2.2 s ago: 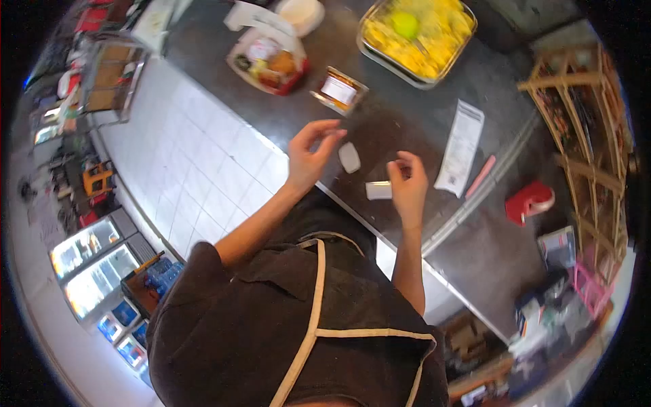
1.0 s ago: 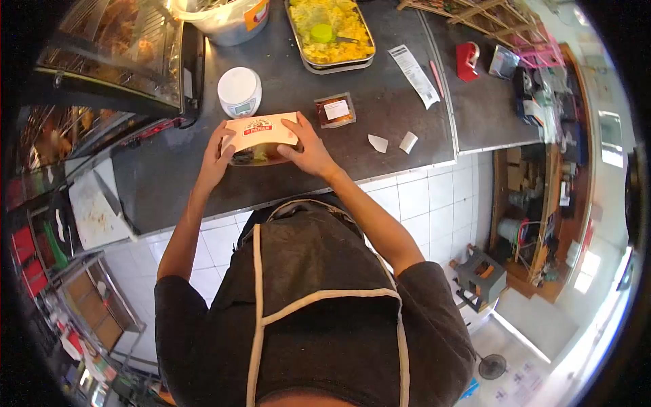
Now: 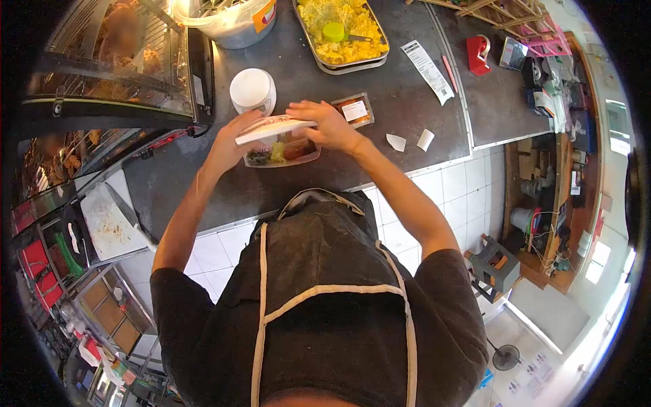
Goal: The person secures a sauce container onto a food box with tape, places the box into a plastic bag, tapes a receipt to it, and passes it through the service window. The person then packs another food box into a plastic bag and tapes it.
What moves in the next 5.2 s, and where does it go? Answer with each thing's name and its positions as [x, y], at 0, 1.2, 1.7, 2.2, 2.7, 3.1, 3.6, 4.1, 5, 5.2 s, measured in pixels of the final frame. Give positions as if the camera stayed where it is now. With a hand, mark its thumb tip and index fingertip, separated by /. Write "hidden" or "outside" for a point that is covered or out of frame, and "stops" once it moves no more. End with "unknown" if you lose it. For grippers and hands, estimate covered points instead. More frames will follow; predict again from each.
white and red cardboard food box: [279, 139] [279, 144] [281, 149] [283, 155] [283, 155] [286, 145] [304, 147] [306, 146] [297, 156] [293, 160]
left hand: [253, 136]/[261, 118] [260, 173]/[252, 139] [267, 159]/[251, 143] [270, 183]/[255, 164] [261, 192]/[263, 173] [296, 169]/[288, 148] [316, 167]/[300, 152] [318, 169]/[306, 154] [312, 173]/[296, 163] [308, 177]/[292, 169]
right hand: [304, 126]/[292, 114] [299, 176]/[305, 134] [303, 152]/[310, 123] [311, 169]/[313, 138] [323, 167]/[318, 162] [324, 160]/[319, 155] [489, 68]/[490, 68] [485, 65]/[481, 66] [315, 174]/[317, 171] [309, 170]/[322, 172]

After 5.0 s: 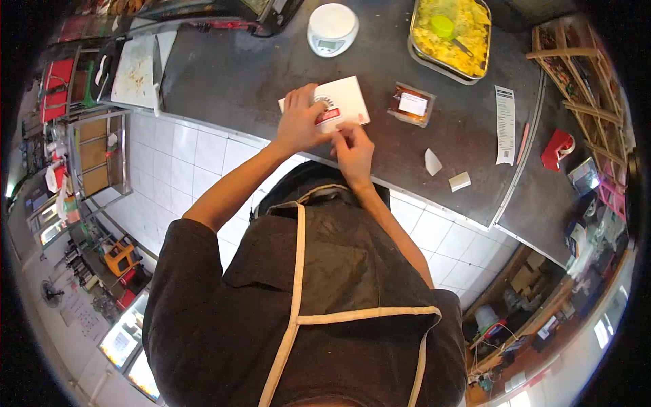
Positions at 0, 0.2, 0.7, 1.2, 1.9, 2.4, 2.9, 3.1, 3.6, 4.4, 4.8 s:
white and red cardboard food box: [331, 107] [325, 108] [328, 107] [318, 110] [318, 110] [318, 110] [334, 117] [355, 130] [502, 220] [535, 208] [536, 208]
small labeled sauce container: [411, 105] [411, 105] [411, 105] [410, 104] [315, 110] [545, 214] stops
left hand: [332, 130]/[323, 111] [327, 132]/[317, 114] [321, 130]/[316, 109] [372, 120]/[363, 97] [297, 115]/[300, 113] [265, 115]/[269, 116] [305, 103]/[305, 99] [328, 114]/[326, 108] [507, 207]/[498, 192] [540, 202]/[532, 190] [546, 213]/[540, 199]
right hand: [335, 132]/[338, 132] [333, 127]/[344, 136] [335, 133]/[340, 129] [422, 106]/[436, 107] [322, 104]/[329, 99] [344, 87]/[356, 85] [370, 112]/[364, 112] [390, 127]/[389, 122] [527, 239]/[520, 226] [558, 222]/[548, 215] [560, 215]/[558, 213]

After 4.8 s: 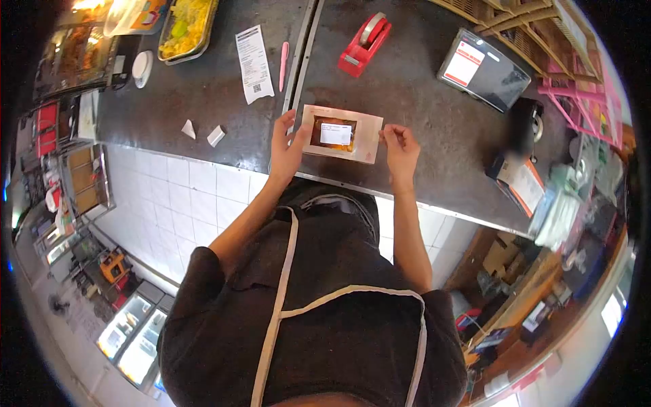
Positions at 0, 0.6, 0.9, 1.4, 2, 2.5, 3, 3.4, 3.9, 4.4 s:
small labeled sauce container: [334, 133] [334, 133] [334, 133] [336, 135] [335, 137] [342, 137] [343, 139] [323, 120] [281, 122] [346, 146]
left hand: [306, 127]/[293, 113] [294, 139]/[295, 130] [306, 151]/[298, 122] [325, 165]/[324, 114] [331, 162]/[334, 116] [335, 159]/[345, 117] [344, 165]/[354, 123] [329, 144]/[326, 99] [291, 142]/[284, 102] [333, 151]/[326, 103]
right hand: [388, 129]/[387, 128] [352, 50]/[354, 51] [352, 48]/[358, 44] [348, 70]/[350, 73] [397, 125]/[396, 127] [373, 175]/[374, 176] [381, 164]/[381, 166] [394, 166]/[393, 167] [389, 166]/[388, 168] [390, 172]/[388, 174]

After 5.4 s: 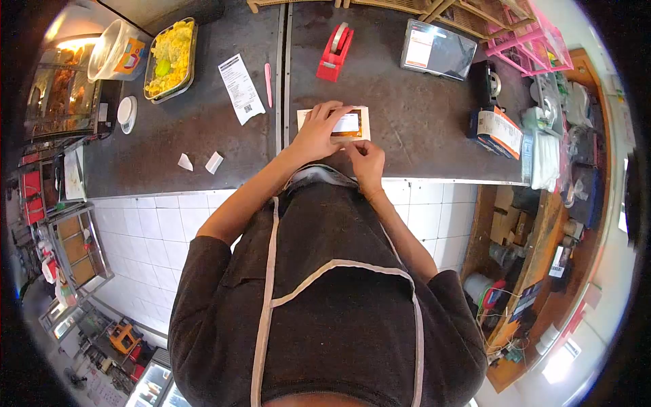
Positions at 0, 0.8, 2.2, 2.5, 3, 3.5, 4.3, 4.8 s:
clear plastic bag: hidden hidden hidden hidden hidden hidden [561, 173] [588, 179]
left hand: [343, 142]/[352, 108] [344, 147]/[345, 137] [299, 137]/[301, 130] [370, 102]/[371, 96] [480, 156]/[475, 151] [500, 178]/[496, 171] [442, 84]/[427, 70] [454, 82]/[432, 69]
right hand: [349, 145]/[351, 147] [351, 150]/[353, 151] [418, 168]/[444, 165] [523, 189]/[522, 188] [547, 167]/[551, 171] [545, 169]/[548, 171] [581, 168]/[578, 168] [611, 196]/[609, 192]

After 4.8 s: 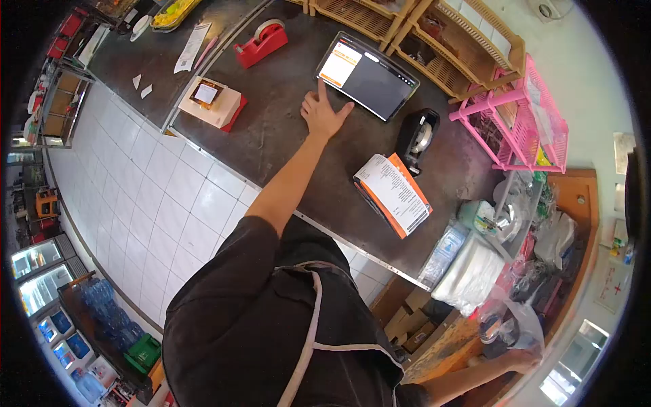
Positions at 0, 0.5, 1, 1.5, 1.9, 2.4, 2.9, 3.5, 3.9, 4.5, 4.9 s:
clear plastic bag: [517, 322] [367, 294] [311, 202] [269, 184] [242, 170] [232, 193] [296, 224] [296, 189] [260, 212] [262, 179] [224, 165]
left hand: [351, 106]/[325, 80] [302, 260]/[348, 207] [273, 215]/[314, 215] [199, 146]/[217, 143] [179, 118]/[188, 117] [247, 189]/[243, 202] [302, 224]/[289, 232] [297, 215]/[302, 213] [220, 230]/[201, 203] [232, 191]/[241, 192] [195, 126]/[188, 124]
right hand: [541, 356]/[540, 349] [433, 344]/[459, 320] [340, 201]/[378, 144] [394, 230]/[438, 196] [359, 232]/[382, 201] [253, 216]/[258, 217] [310, 242]/[314, 243] [305, 221]/[313, 230] [336, 233]/[352, 226] [335, 159]/[348, 163] [290, 179]/[280, 184]

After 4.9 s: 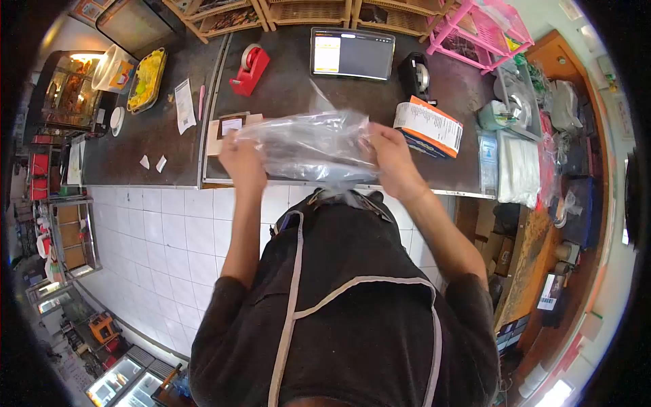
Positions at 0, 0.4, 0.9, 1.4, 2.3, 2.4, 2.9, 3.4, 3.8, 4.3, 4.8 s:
clear plastic bag: [310, 148] [354, 125] [358, 119] [395, 95] [357, 98] [375, 90] [387, 52] [356, 68] [372, 69] [381, 96] [352, 106]
left hand: [259, 136]/[252, 137] [307, 127]/[303, 117] [308, 123]/[296, 120] [332, 152]/[324, 137] [300, 119]/[291, 119] [315, 122]/[280, 93] [309, 46]/[293, 49] [259, 44]/[235, 39] [338, 35]/[331, 35] [354, 82]/[342, 71] [266, 102]/[278, 99]
right hand: [374, 125]/[370, 133] [403, 127]/[404, 119] [397, 80]/[414, 92] [438, 59]/[442, 57] [410, 76]/[406, 70] [406, 65]/[405, 55] [459, 34]/[461, 15] [431, 37]/[426, 24] [405, 62]/[418, 30] [400, 61]/[401, 50] [426, 111]/[415, 108]

